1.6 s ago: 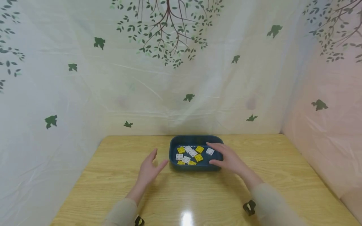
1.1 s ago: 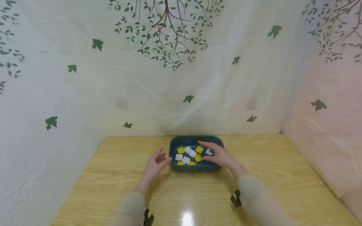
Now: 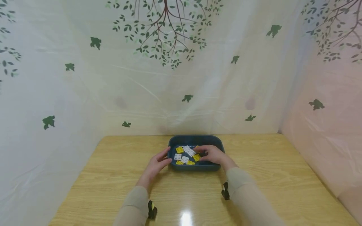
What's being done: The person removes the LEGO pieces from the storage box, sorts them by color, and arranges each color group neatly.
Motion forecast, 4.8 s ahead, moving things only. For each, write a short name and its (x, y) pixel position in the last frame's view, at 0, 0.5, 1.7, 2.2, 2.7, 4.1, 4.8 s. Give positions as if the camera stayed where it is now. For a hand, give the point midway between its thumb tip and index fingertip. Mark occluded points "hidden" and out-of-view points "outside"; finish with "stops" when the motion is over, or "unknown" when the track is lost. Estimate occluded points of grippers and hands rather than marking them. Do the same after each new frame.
yellow square LEGO brick: (197, 158) (197, 157) (196, 156) (196, 157) (197, 154) (184, 174) (180, 181)
right hand: (197, 155) (197, 156) (197, 157) (197, 156) (199, 153) (185, 174) (180, 180)

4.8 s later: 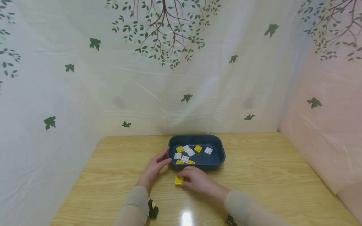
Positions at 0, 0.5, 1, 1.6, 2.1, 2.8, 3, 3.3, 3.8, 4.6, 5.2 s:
right hand: (180, 179) (177, 181) (177, 180) (178, 180) (182, 171) (190, 156) (191, 155) (191, 153) (191, 156) (190, 159) (191, 160)

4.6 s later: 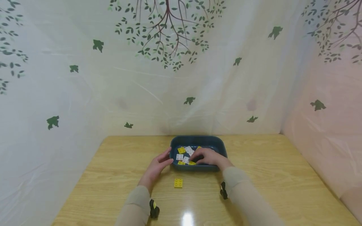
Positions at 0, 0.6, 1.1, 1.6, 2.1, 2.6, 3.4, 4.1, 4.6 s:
yellow square LEGO brick: (192, 163) (193, 164) (193, 164) (194, 163) (195, 160) (197, 159) (195, 174) (194, 188) (189, 188)
right hand: (193, 162) (194, 163) (194, 163) (195, 162) (197, 159) (199, 158) (197, 174) (196, 187) (191, 188)

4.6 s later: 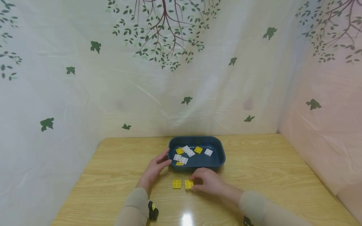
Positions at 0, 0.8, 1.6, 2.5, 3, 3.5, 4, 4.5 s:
right hand: (191, 184) (189, 185) (192, 184) (198, 155) (198, 149) stops

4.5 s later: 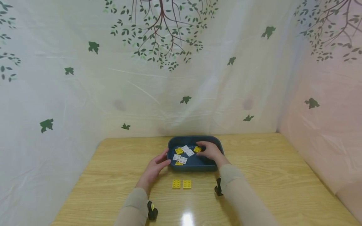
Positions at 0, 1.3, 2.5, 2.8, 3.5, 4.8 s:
yellow square LEGO brick: (197, 149) (198, 152) (196, 147) (196, 149) (199, 158) (200, 182)
right hand: (197, 148) (198, 152) (197, 147) (196, 149) (200, 158) (200, 182)

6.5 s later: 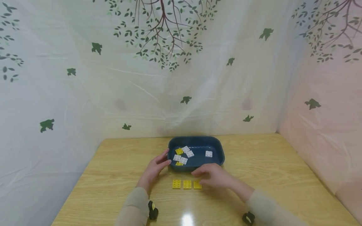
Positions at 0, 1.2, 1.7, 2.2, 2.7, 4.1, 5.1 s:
yellow square LEGO brick: (179, 151) (179, 151) (179, 151) (179, 151) (179, 149) (181, 150) (190, 153)
right hand: (196, 178) (182, 148) (181, 148) (180, 148) (181, 149) (182, 150) (192, 153)

